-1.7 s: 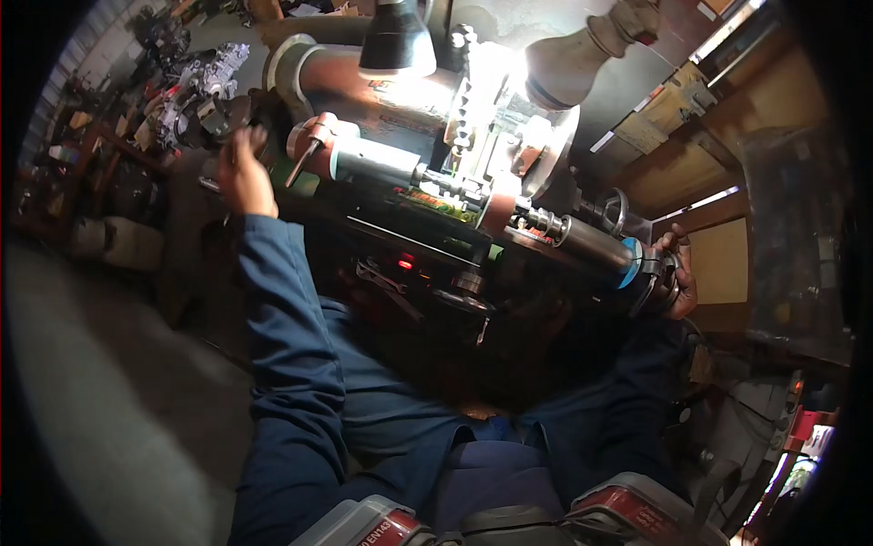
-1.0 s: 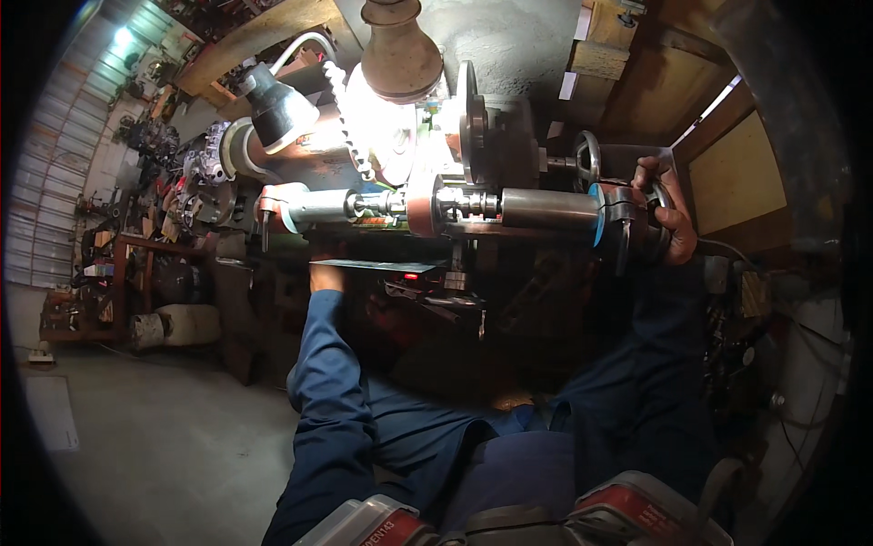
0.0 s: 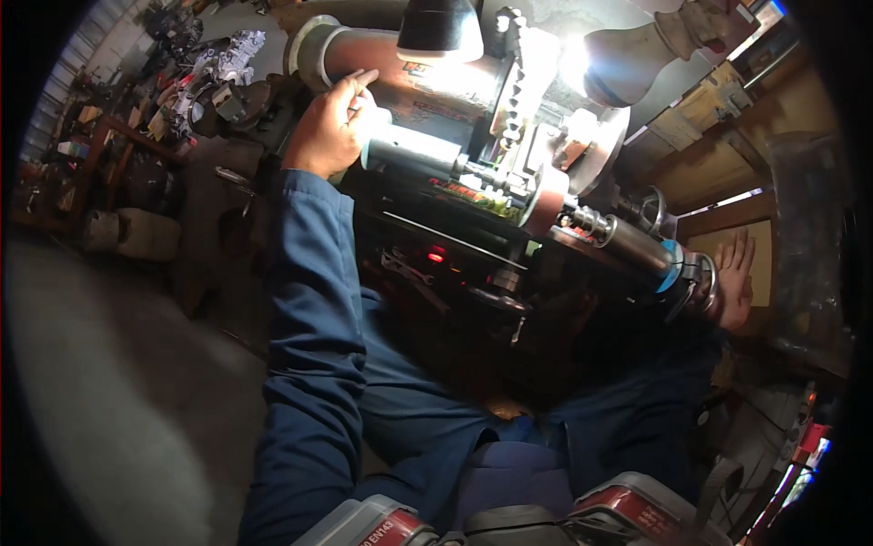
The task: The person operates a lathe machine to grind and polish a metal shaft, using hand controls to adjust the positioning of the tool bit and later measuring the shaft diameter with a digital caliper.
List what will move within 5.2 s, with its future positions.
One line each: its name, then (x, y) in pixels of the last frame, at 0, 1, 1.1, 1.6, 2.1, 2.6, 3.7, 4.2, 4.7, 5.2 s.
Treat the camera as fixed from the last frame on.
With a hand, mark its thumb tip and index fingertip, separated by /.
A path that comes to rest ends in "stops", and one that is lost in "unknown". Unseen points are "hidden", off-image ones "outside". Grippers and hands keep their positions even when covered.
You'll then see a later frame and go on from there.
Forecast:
chrome feed handwheel with crank handle: (499, 299) (499, 299) (499, 299) (499, 299) (499, 299) (499, 299) (493, 303) (474, 318) (494, 312) (483, 321)
metal camshaft in a pivoting cylindrical fixture: (543, 202) (514, 198) (514, 197) (519, 200) (516, 196) (518, 196) (527, 193) (529, 188) (542, 182) (541, 180)
left hand: (363, 104)/(373, 77) (352, 101)/(351, 104) (354, 98)/(352, 102) (358, 97)/(356, 101) (357, 95)/(356, 99) (358, 92)/(357, 98) (351, 95)/(347, 101) (339, 104)/(340, 104) (340, 104)/(350, 97) (332, 105)/(342, 101)
right hand: (734, 262)/(729, 216) (717, 266)/(716, 212) (734, 273)/(731, 225) (726, 268)/(723, 220) (702, 297)/(694, 282) (730, 251)/(724, 212) (516, 302)/(503, 304) (495, 309)/(482, 316) (524, 306)/(498, 300) (503, 312)/(495, 321)

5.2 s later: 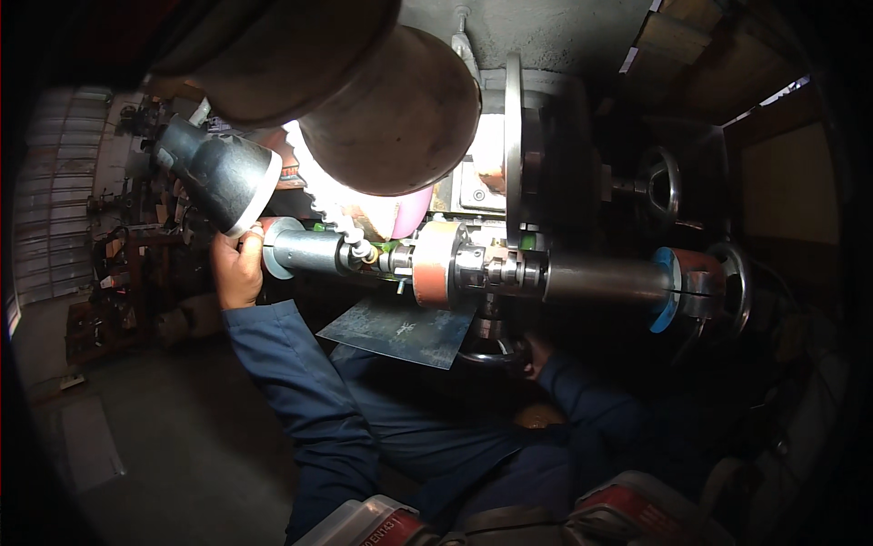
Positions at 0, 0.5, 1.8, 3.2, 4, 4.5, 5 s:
metal camshaft in a pivoting cylindrical fixture: (435, 263) (438, 261) (439, 264) (472, 249) (472, 249) (455, 223) (447, 219)
left hand: (253, 229)/(260, 217) (253, 229)/(264, 220) (249, 226)/(257, 216) (334, 276)/(347, 265) (310, 317)/(301, 301) (329, 369)/(306, 359) (262, 194)/(249, 176)
right hand: (515, 333)/(507, 346) (510, 327)/(501, 343) (526, 323)/(511, 326) (363, 259)/(358, 257) (373, 410)/(374, 381) (723, 306)/(756, 274) (738, 276)/(749, 244)

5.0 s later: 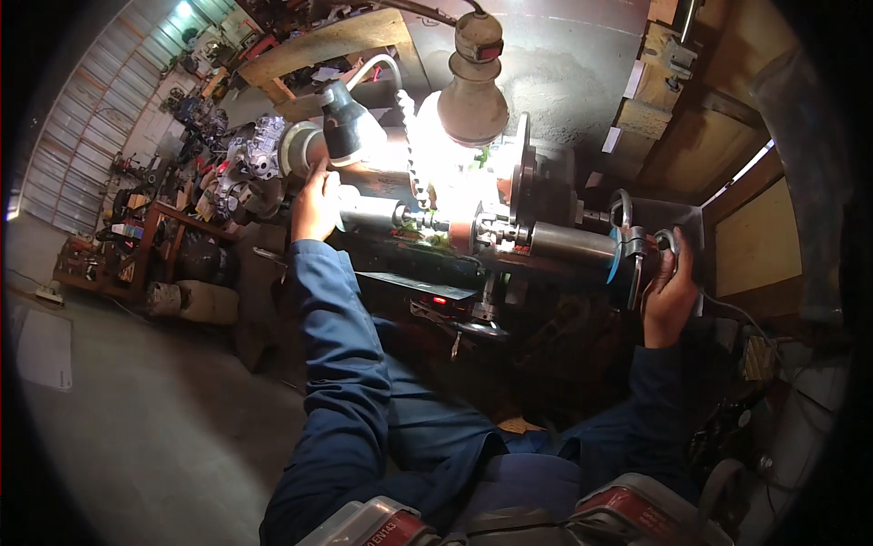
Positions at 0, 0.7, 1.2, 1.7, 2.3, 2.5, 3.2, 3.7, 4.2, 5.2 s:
chrome spindle handwheel: (666, 262) (664, 260) (668, 264) (666, 258) (667, 260) (670, 260) (667, 260) (673, 278) (667, 260) (668, 257)
metal camshaft in a pivoting cylindrical fixture: (462, 228) (463, 230) (463, 234) (465, 235) (460, 233) (459, 236) (444, 245) (439, 246) (445, 245) (492, 226)
left hand: (332, 174)/(322, 160) (334, 175)/(337, 167) (325, 194)/(319, 186) (328, 191)/(322, 186) (320, 191)/(318, 187) (320, 193)/(319, 190) (312, 199)/(309, 199) (308, 199)/(307, 194) (310, 198)/(309, 195) (336, 186)/(329, 174)
right hand: (672, 251)/(678, 229) (673, 240)/(669, 225) (663, 290)/(686, 270) (679, 247)/(676, 228) (676, 252)/(672, 235) (672, 279)/(677, 261) (675, 265)/(672, 250) (665, 315)/(678, 297) (679, 265)/(676, 250) (668, 284)/(687, 260)

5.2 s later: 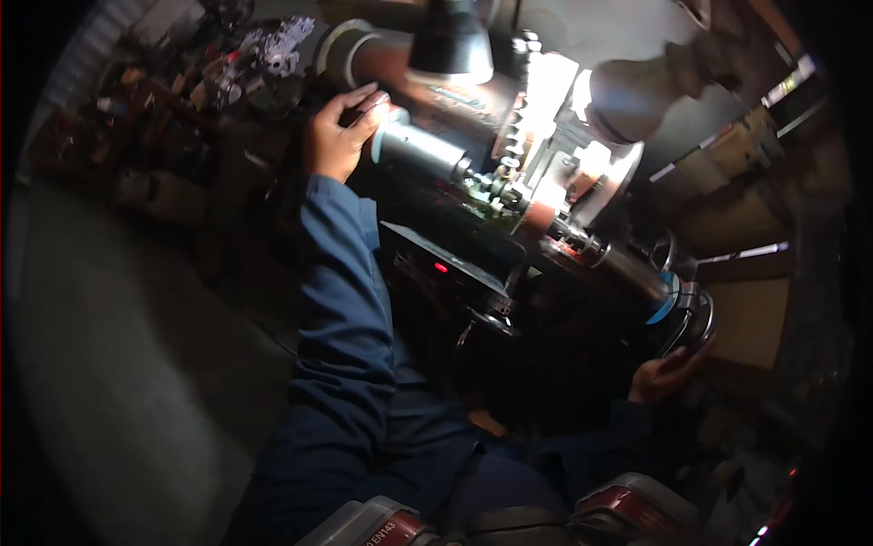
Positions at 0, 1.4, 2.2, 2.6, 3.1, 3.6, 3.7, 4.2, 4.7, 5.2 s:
chrome spindle handwheel: (697, 318) (700, 322) (696, 321) (700, 321) (703, 327) (709, 330) (711, 328) (708, 329) (704, 326) (711, 333)
metal camshaft in a pivoting cylindrical fixture: (542, 217) (557, 215) (546, 214) (554, 216) (562, 218) (567, 220) (567, 219) (564, 218) (557, 216) (570, 220)
right hand: (690, 344)/(712, 328) (719, 289)/(711, 287) (714, 318)/(720, 298) (721, 298)/(715, 287) (708, 290)/(699, 295) (700, 297)/(697, 305) (702, 294)/(698, 304) (722, 292)/(712, 291) (724, 304)/(718, 294) (707, 294)/(701, 303)

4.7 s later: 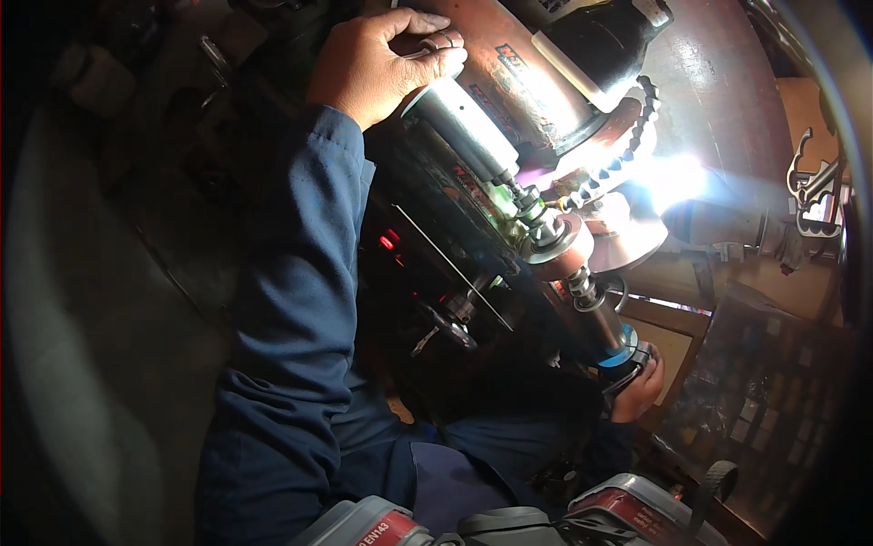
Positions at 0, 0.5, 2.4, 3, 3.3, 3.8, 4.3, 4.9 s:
chrome spindle handwheel: (632, 370) (630, 373) (622, 367) (619, 364) (618, 364) (621, 363) (630, 354) (632, 348)
chrome feed handwheel with crank handle: (447, 325) (447, 325) (447, 325) (447, 325) (447, 325) (447, 325) (450, 325) (423, 305)
metal camshaft in a pivoting cylindrical fixture: (562, 248) (564, 251) (545, 237) (531, 238) (527, 239) (540, 243) (510, 218) (514, 207)
left hand: (450, 57)/(449, 30) (450, 58)/(449, 29) (440, 52)/(435, 34) (433, 48)/(429, 30) (428, 45)/(421, 34) (437, 47)/(429, 29) (474, 355)/(460, 308) (453, 324)/(449, 282)
right hand: (655, 359)/(649, 347) (636, 341)/(627, 346) (585, 382)/(592, 367) (577, 362)/(599, 349) (580, 368)/(598, 355) (593, 381)/(618, 376) (646, 352)/(648, 338) (650, 342)/(644, 334)

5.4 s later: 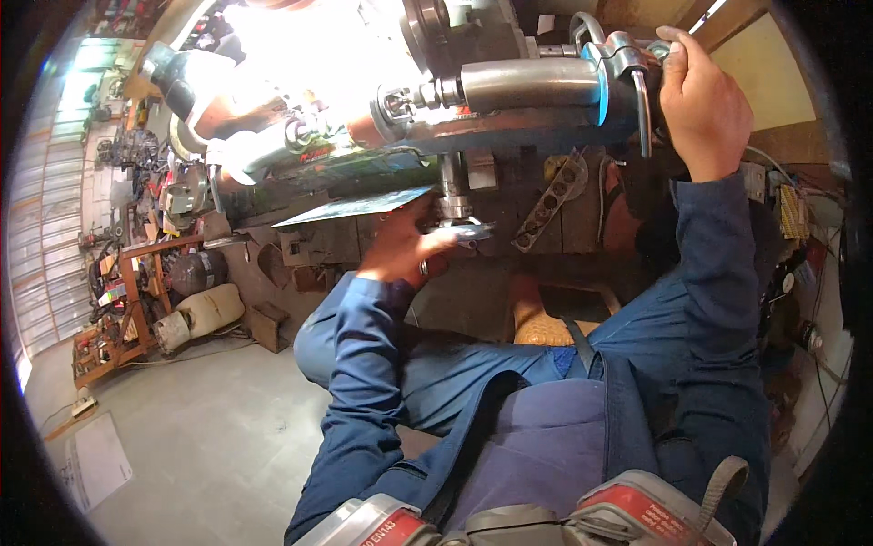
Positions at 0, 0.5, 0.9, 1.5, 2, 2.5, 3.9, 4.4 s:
chrome spindle handwheel: (668, 71) (674, 82) (671, 83) (685, 93) (671, 83) (673, 86) (706, 99) (702, 94)
chrome feed handwheel with crank handle: (460, 232) (458, 232) (456, 235) (460, 235) (458, 237) (460, 238) (417, 240) (417, 240)
metal camshaft in a pivoting cylindrical fixture: (368, 119) (366, 120) (362, 124) (368, 117) (369, 121) (369, 123) (435, 96) (431, 90)
left hand: (447, 229)/(436, 192) (444, 238)/(440, 201) (413, 237)/(433, 208) (395, 229)/(438, 209) (395, 224)/(445, 204) (405, 217)/(451, 206) (235, 130)/(222, 115) (236, 126)/(212, 108)
right hand: (674, 46)/(664, 30) (685, 74)/(674, 43) (688, 106)/(695, 73) (663, 133)/(704, 116) (686, 91)/(692, 58) (687, 113)/(705, 75) (648, 70)/(656, 83) (649, 48)/(658, 67)

